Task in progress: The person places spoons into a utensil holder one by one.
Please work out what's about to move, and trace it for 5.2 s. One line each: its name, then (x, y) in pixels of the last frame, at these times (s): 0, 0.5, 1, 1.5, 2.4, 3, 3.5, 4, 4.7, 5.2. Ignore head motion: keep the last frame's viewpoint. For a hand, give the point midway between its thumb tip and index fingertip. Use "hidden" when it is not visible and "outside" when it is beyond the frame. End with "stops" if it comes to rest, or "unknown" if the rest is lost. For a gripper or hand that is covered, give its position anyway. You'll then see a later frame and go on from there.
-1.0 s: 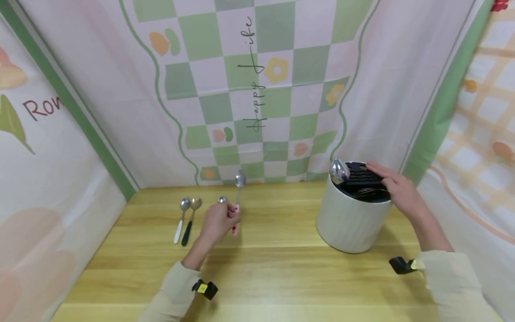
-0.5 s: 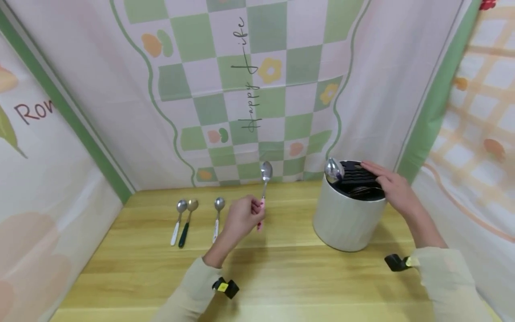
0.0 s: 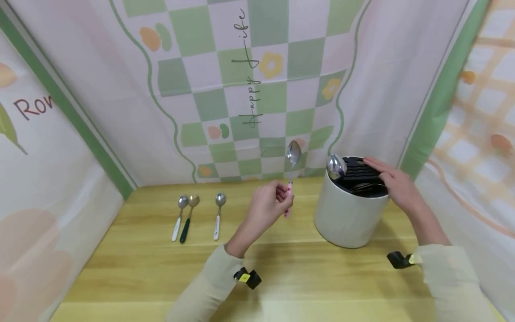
pink-handled steel spoon: (291, 180) (312, 167) (330, 157) (344, 150) (350, 157) (341, 159) hidden hidden hidden hidden
left hand: (301, 195) (322, 184) (340, 178) (353, 166) (359, 171) (360, 174) (354, 171) (332, 177) (279, 190) (244, 206)

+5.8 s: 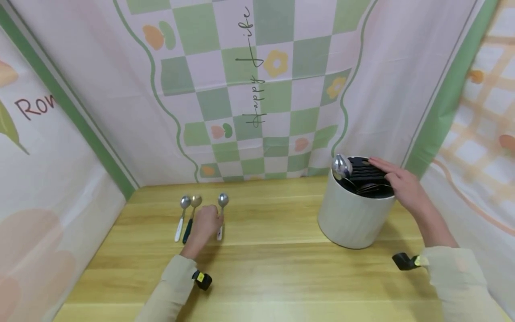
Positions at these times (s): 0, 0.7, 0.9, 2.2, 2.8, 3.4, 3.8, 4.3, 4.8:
steel spoon with patterned white handle: (222, 216) (223, 214) (226, 211) (247, 173) (271, 163) (307, 157) (335, 147) (357, 138) (358, 151)
left hand: (231, 220) (234, 222) (237, 220) (258, 181) (283, 173) (315, 167) (344, 159) (366, 148) (368, 157)

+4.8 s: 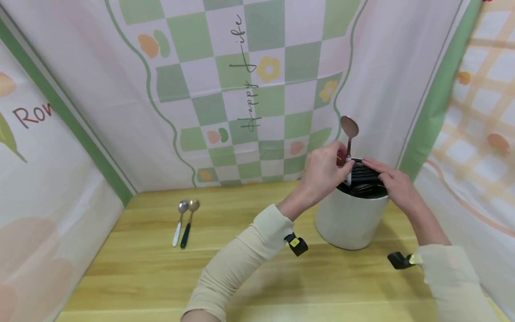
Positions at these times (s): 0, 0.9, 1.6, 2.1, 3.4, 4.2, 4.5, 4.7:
left hand: (360, 158) (354, 170) (319, 178) (285, 189) (201, 227) (199, 232) stops

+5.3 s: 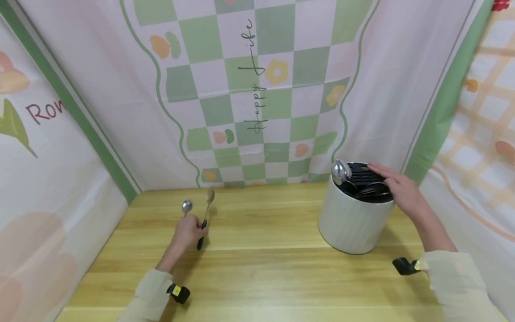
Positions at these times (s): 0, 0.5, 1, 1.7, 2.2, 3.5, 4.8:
gold spoon with dark green handle: (205, 219) (215, 212) (229, 206) (258, 193) (281, 180) (359, 140) (374, 189)
left hand: (215, 233) (226, 224) (240, 219) (268, 208) (292, 195) (370, 160) (354, 177)

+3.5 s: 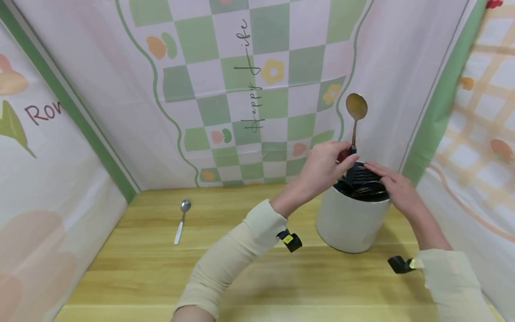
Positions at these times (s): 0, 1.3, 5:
gold spoon with dark green handle: (354, 139) (372, 188) (372, 188)
left hand: (365, 159) (350, 176) (195, 226)

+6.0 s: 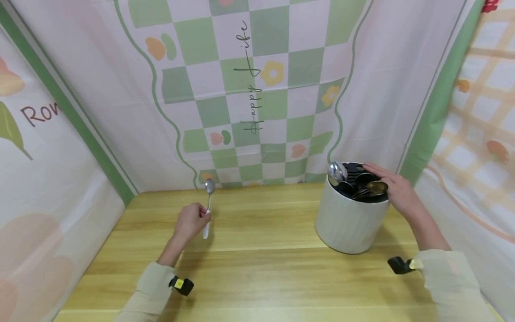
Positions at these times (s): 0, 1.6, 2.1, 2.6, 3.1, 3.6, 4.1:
steel spoon with plain white handle: (208, 208) (278, 182) (310, 171) (342, 154) (359, 143) (363, 151) (356, 168)
left hand: (218, 216) (289, 193) (321, 182) (354, 165) (373, 152) (376, 159) (366, 168)

